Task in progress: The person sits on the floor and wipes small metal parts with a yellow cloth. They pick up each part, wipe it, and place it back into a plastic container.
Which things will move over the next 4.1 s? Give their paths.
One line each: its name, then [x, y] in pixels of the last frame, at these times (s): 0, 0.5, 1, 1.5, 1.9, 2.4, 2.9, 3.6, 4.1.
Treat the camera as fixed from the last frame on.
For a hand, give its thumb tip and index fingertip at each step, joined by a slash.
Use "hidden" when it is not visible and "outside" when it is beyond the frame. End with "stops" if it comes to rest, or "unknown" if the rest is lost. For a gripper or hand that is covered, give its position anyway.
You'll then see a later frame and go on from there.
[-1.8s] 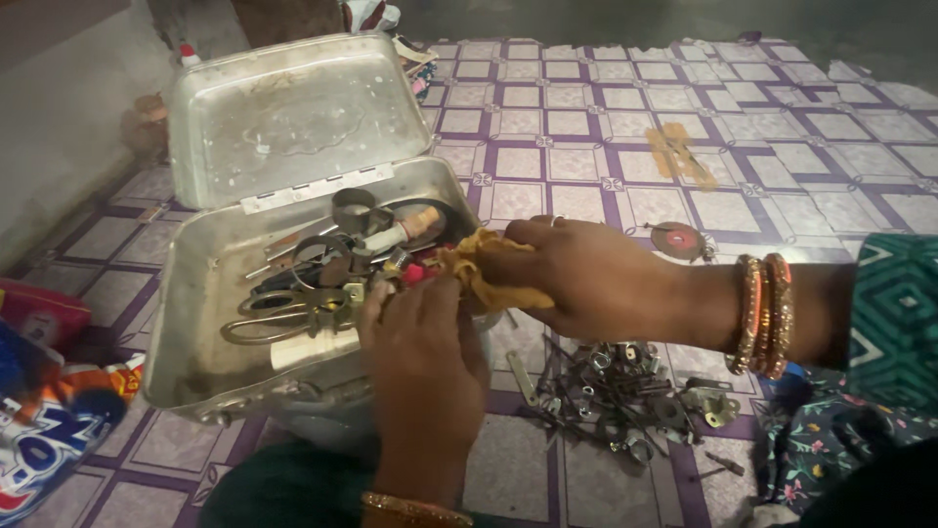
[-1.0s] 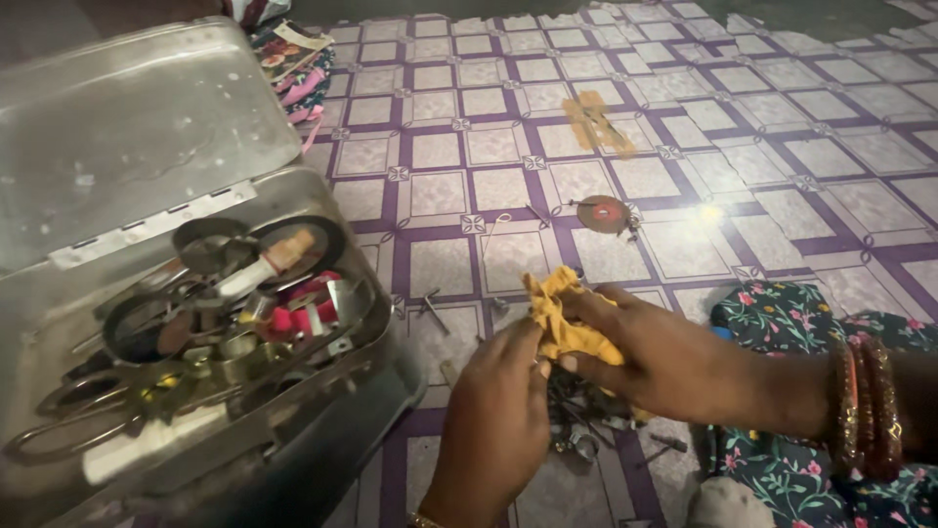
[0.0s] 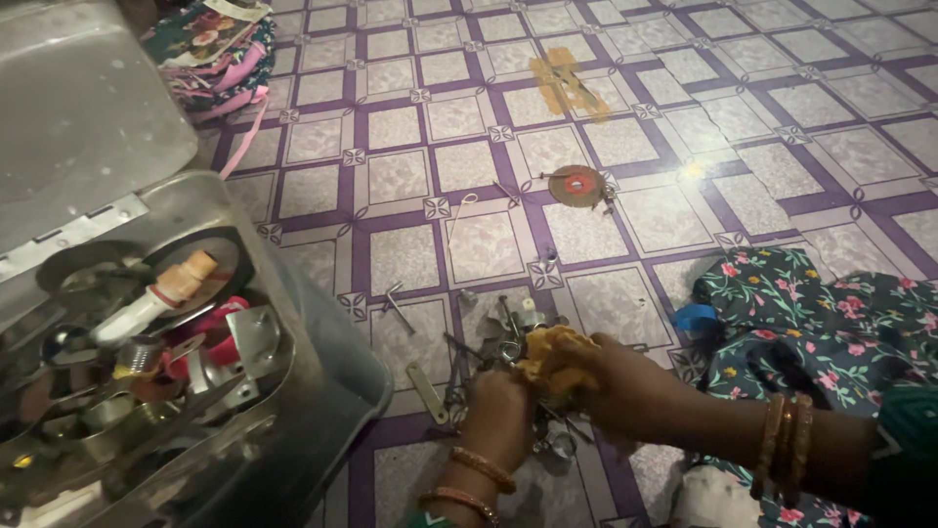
yellow cloth: [554, 359] [554, 363] [536, 357] [533, 325] [585, 424] [462, 398] [473, 435] [464, 443] [471, 443]
left hand: [524, 405]/[528, 396] [530, 406]/[530, 398] [515, 389]/[512, 355] [525, 354]/[524, 351] [535, 388]/[514, 360] [423, 419]/[400, 406] [403, 436]/[385, 410] [379, 448]/[355, 427] [374, 445]/[349, 415]
right hand: [566, 403]/[544, 371] [558, 402]/[543, 377] [558, 409]/[539, 327] [558, 400]/[520, 308] [647, 430]/[554, 367] [529, 458]/[412, 387] [482, 495]/[397, 413] [453, 495]/[364, 418] [451, 477]/[379, 399]

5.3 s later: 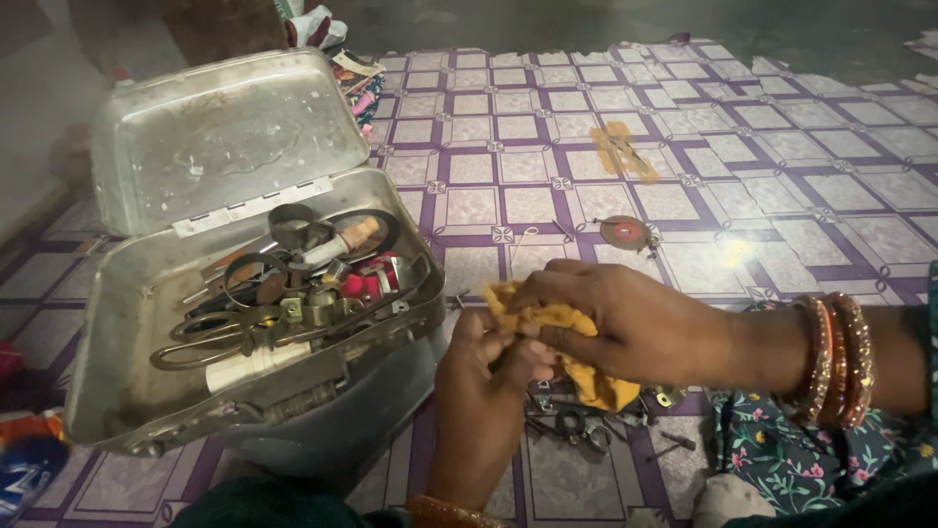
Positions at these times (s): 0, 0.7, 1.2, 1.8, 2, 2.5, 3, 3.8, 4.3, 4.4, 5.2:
yellow cloth: [569, 337] [575, 323] [579, 328] [585, 297] [592, 334] [563, 319] [546, 318] [523, 337] [487, 323] [491, 334] [342, 306]
dark metal screw: [507, 340] [528, 328] [526, 326] [526, 298] [519, 305] hidden hidden [445, 318] [422, 323] [412, 322] hidden
left hand: [531, 336]/[524, 320] [531, 348]/[520, 343] [523, 339]/[516, 325] [518, 325]/[547, 334] [515, 320]/[541, 334] [500, 320]/[499, 308] [499, 321]/[499, 308] [421, 310]/[422, 298] [402, 322]/[399, 312] [388, 318]/[388, 303] [277, 349]/[270, 328]
right hand: [536, 341]/[509, 303] [545, 309]/[530, 283] [537, 302]/[536, 288] [552, 257]/[542, 260] [547, 283]/[535, 302] [548, 338]/[529, 306] [536, 342]/[497, 299] [476, 332]/[476, 312] [465, 332]/[450, 302] [452, 331]/[446, 305] [368, 338]/[330, 301]

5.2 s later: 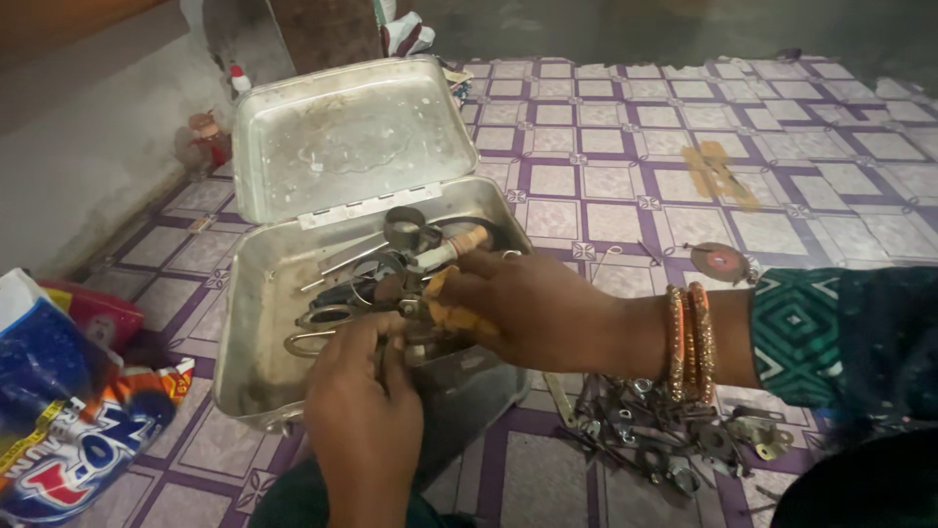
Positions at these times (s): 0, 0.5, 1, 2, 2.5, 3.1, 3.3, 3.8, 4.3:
yellow cloth: [454, 305] [426, 307] [429, 315] [620, 320] [646, 343] [654, 365] [649, 370] [643, 361] [650, 321]
left hand: [397, 340]/[393, 320] [368, 353]/[376, 324] [392, 352]/[391, 332] [598, 338]/[588, 294] [633, 347]/[627, 324] [614, 391]/[615, 382] [609, 410]/[607, 391] [587, 399]/[597, 390] [632, 370]/[640, 358]
right hand: [477, 339]/[444, 299] [447, 345]/[416, 307] [463, 353]/[416, 328] [611, 338]/[585, 295] [641, 361]/[619, 311] [658, 394]/[621, 365] [648, 423]/[614, 369] [659, 405]/[624, 341] [672, 366]/[623, 323]

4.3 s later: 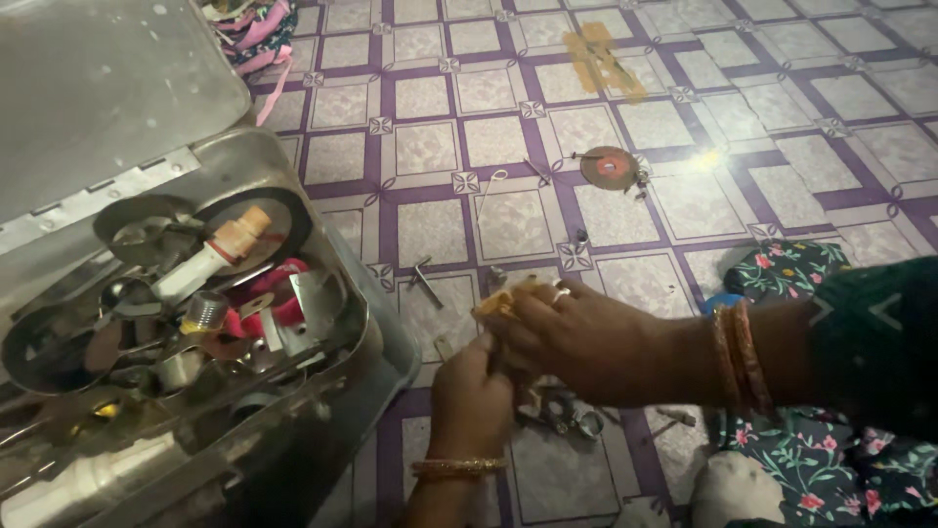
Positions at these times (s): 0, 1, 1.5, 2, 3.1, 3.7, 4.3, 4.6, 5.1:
yellow cloth: [510, 308] [595, 409] [620, 388] [607, 404] [589, 381] [599, 383] [595, 384] [590, 381] [587, 387]
long rusty nail: [492, 353] [517, 351] [534, 350] [516, 355] hidden [524, 344] [527, 349] [516, 345] [513, 358]
left hand: [505, 361]/[515, 342] [500, 387]/[511, 355] [528, 363]/[530, 352] [510, 359]/[506, 338] [532, 347]/[529, 352] [516, 346]/[521, 338] [532, 347]/[527, 341] [529, 350]/[508, 342] [539, 351]/[508, 354]
right hand: [544, 358]/[472, 322] [552, 385]/[539, 348] [599, 368]/[568, 328] [568, 375]/[558, 345] [603, 369]/[555, 320] [546, 333]/[564, 321] [554, 339]/[569, 314] [544, 326]/[561, 307] [540, 341]/[542, 314]

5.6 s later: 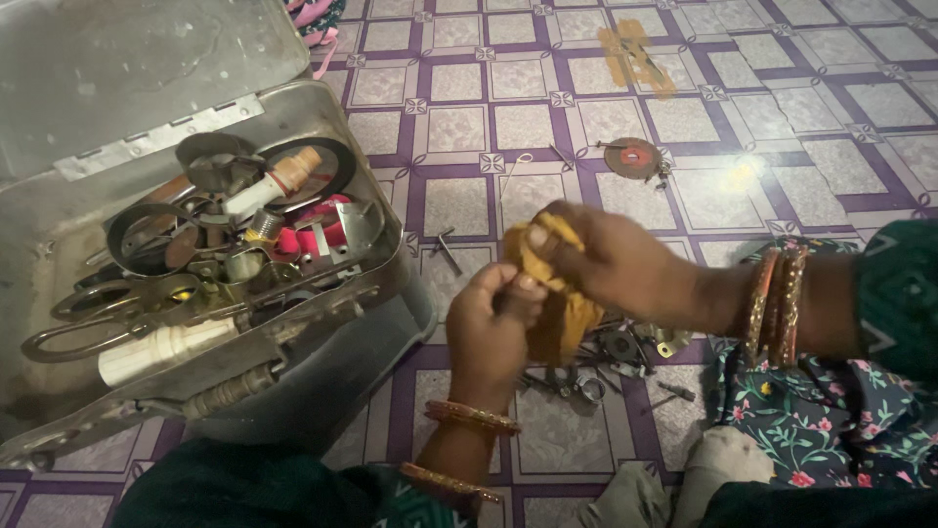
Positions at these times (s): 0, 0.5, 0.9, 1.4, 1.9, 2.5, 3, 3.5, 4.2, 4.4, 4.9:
yellow cloth: [554, 293] [559, 305] [572, 322] [561, 318] [508, 303] [366, 313] [327, 324] [320, 320] [347, 307] [396, 306] [558, 294]
long rusty nail: [527, 287] [526, 287] [504, 277] [463, 259] [399, 230] [219, 260] hidden hidden hidden hidden hidden
left hand: [532, 277]/[536, 284] [530, 281]/[525, 275] [518, 269]/[516, 270] [495, 260]/[495, 252] [359, 234]/[368, 203] [187, 265]/[201, 231] [94, 313]/[98, 283] [142, 322]/[131, 289] [240, 288]/[217, 243] [312, 290]/[279, 231] [496, 274]/[487, 224]
right hand: [533, 235]/[538, 253] [533, 270]/[522, 279] [558, 317]/[536, 272] [552, 302]/[511, 250] [484, 263]/[458, 225] [299, 284]/[294, 227] [274, 306]/[203, 267] [279, 314]/[218, 278] [323, 286]/[223, 256] [390, 280]/[300, 236] [553, 286]/[491, 217]

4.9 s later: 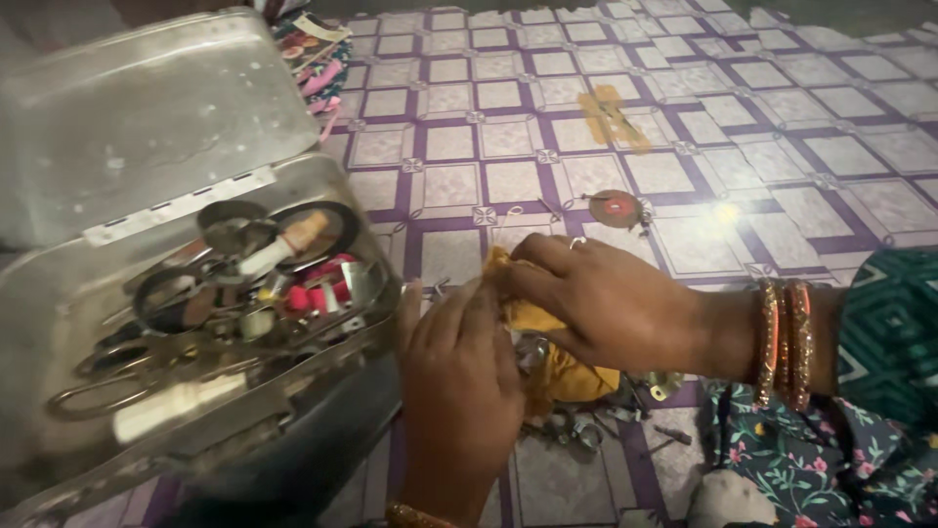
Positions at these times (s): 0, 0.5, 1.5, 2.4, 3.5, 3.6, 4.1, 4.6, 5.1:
yellow cloth: [554, 343] [608, 333] [666, 321] [661, 330] [651, 332] [648, 333] [610, 314] [598, 323] [580, 333]
small shiny metal fitting: hidden hidden hidden hidden hidden hidden [542, 305] [568, 302] [532, 305]
left hand: [498, 328]/[488, 283] [570, 319]/[563, 280] [598, 347]/[592, 312] [599, 339]/[603, 337] [534, 332]/[538, 313] [534, 340]/[532, 318] [559, 305]/[553, 294] [586, 309]/[561, 267] [572, 300]/[545, 256]
right hand: [549, 336]/[491, 277] [623, 341]/[561, 270] [664, 304]/[635, 293] [662, 317]/[616, 275] [639, 324]/[589, 271] [639, 320]/[590, 273] [615, 319]/[567, 269] [592, 299]/[569, 267] [569, 310]/[534, 267]

